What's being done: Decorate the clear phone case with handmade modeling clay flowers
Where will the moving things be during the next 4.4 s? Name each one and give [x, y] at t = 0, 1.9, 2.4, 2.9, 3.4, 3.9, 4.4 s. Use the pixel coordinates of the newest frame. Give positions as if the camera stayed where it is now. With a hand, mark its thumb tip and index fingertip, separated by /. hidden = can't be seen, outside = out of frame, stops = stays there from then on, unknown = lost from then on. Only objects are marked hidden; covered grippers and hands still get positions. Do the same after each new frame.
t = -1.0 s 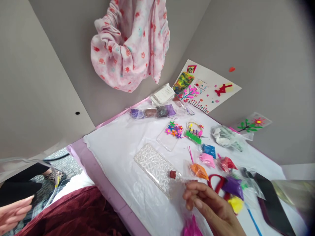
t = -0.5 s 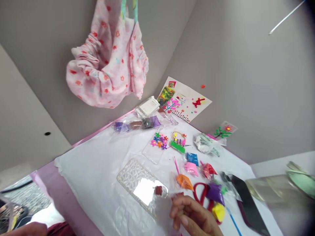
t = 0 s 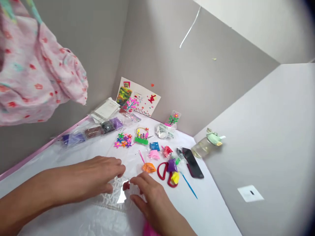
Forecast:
clear phone case with pink clay flowers on a purple base: [131, 119] [131, 119] [131, 119] [131, 119] [131, 119] [138, 112] [140, 112]
right hand: [133, 195]/[127, 186] [94, 185]/[119, 120] [101, 184]/[135, 116] [112, 157]/[131, 115] [144, 120]/[143, 116] [141, 112]/[142, 112] [144, 108]/[145, 108]

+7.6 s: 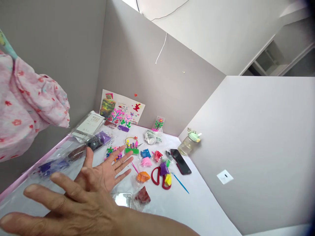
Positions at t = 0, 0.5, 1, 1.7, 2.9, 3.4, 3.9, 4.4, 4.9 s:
small piece of brown clay: hidden hidden [131, 182] [126, 191] outside [118, 203] [123, 190] stops
right hand: [51, 225]/[37, 187] [124, 178]/[123, 162] [132, 182]/[131, 183] [127, 192]/[126, 195] outside [118, 201]/[117, 204] [120, 196]/[123, 188] [126, 186]/[123, 187] [124, 188]/[122, 187]

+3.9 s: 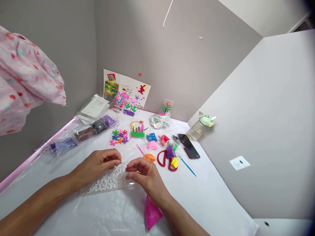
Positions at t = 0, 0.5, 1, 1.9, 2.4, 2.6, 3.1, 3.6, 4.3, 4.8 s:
small piece of brown clay: [127, 170] [128, 168] [127, 169] [126, 170] [127, 169] [128, 167] [128, 166] [130, 165] [117, 167] [117, 166]
left hand: [122, 161]/[118, 165] [121, 163]/[121, 166] [122, 162]/[119, 166] [121, 162]/[123, 167] [119, 160]/[124, 161] [120, 162]/[123, 160] [124, 159]/[125, 164] [122, 160]/[123, 163] [117, 163]/[122, 168] [117, 163]/[122, 164]
right hand: [123, 176]/[127, 168] [129, 167]/[127, 167] [127, 168]/[126, 167] [126, 170]/[127, 168] [126, 172]/[128, 167] [128, 171]/[130, 165] [128, 169]/[130, 164] [131, 166]/[131, 163] [127, 171]/[128, 168] [127, 173]/[129, 167]

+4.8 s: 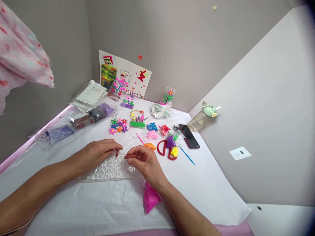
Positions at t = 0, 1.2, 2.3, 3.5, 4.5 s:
left hand: [116, 151]/[122, 152] [117, 151]/[123, 151] [121, 159]/[121, 162] [120, 148]/[121, 147] [123, 157]/[122, 162]
right hand: [126, 161]/[128, 155] [121, 165]/[118, 164] [120, 161]/[125, 159] [124, 159]/[122, 159] [123, 158]/[126, 161]

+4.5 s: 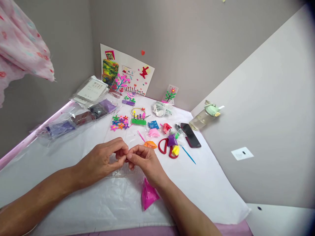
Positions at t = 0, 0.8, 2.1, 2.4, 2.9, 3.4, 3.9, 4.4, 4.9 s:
left hand: [125, 155]/[123, 159] [121, 142]/[122, 143] [120, 146]/[110, 151] [118, 149]/[119, 152] [119, 150]/[114, 154] [118, 149]/[117, 154] [118, 146]/[117, 150] [118, 147]/[118, 150] [119, 150]/[120, 153]
right hand: [125, 155]/[128, 159] [130, 150]/[129, 152] [131, 150]/[131, 155] [128, 153]/[128, 157] [126, 155]/[127, 159] [125, 156]/[125, 157] [122, 155]/[121, 154] [121, 153]/[118, 154] [122, 152]/[119, 153]

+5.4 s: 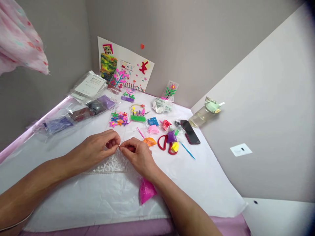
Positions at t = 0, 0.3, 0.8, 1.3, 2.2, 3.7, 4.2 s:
small piece of brown clay: [119, 146] [120, 147] [124, 144] [126, 142] [126, 144] [125, 148] [121, 150]
left hand: [119, 146]/[117, 148] [119, 139]/[118, 140] [119, 141]/[122, 139] [121, 141]/[123, 144] [124, 144]/[126, 147] [121, 144]/[120, 147] [117, 149]/[119, 152]
right hand: [121, 149]/[118, 150] [121, 150]/[119, 150] [123, 146]/[123, 148] [127, 142]/[126, 145] [125, 144]/[124, 149] [122, 148]/[125, 151] [122, 151]/[122, 152]

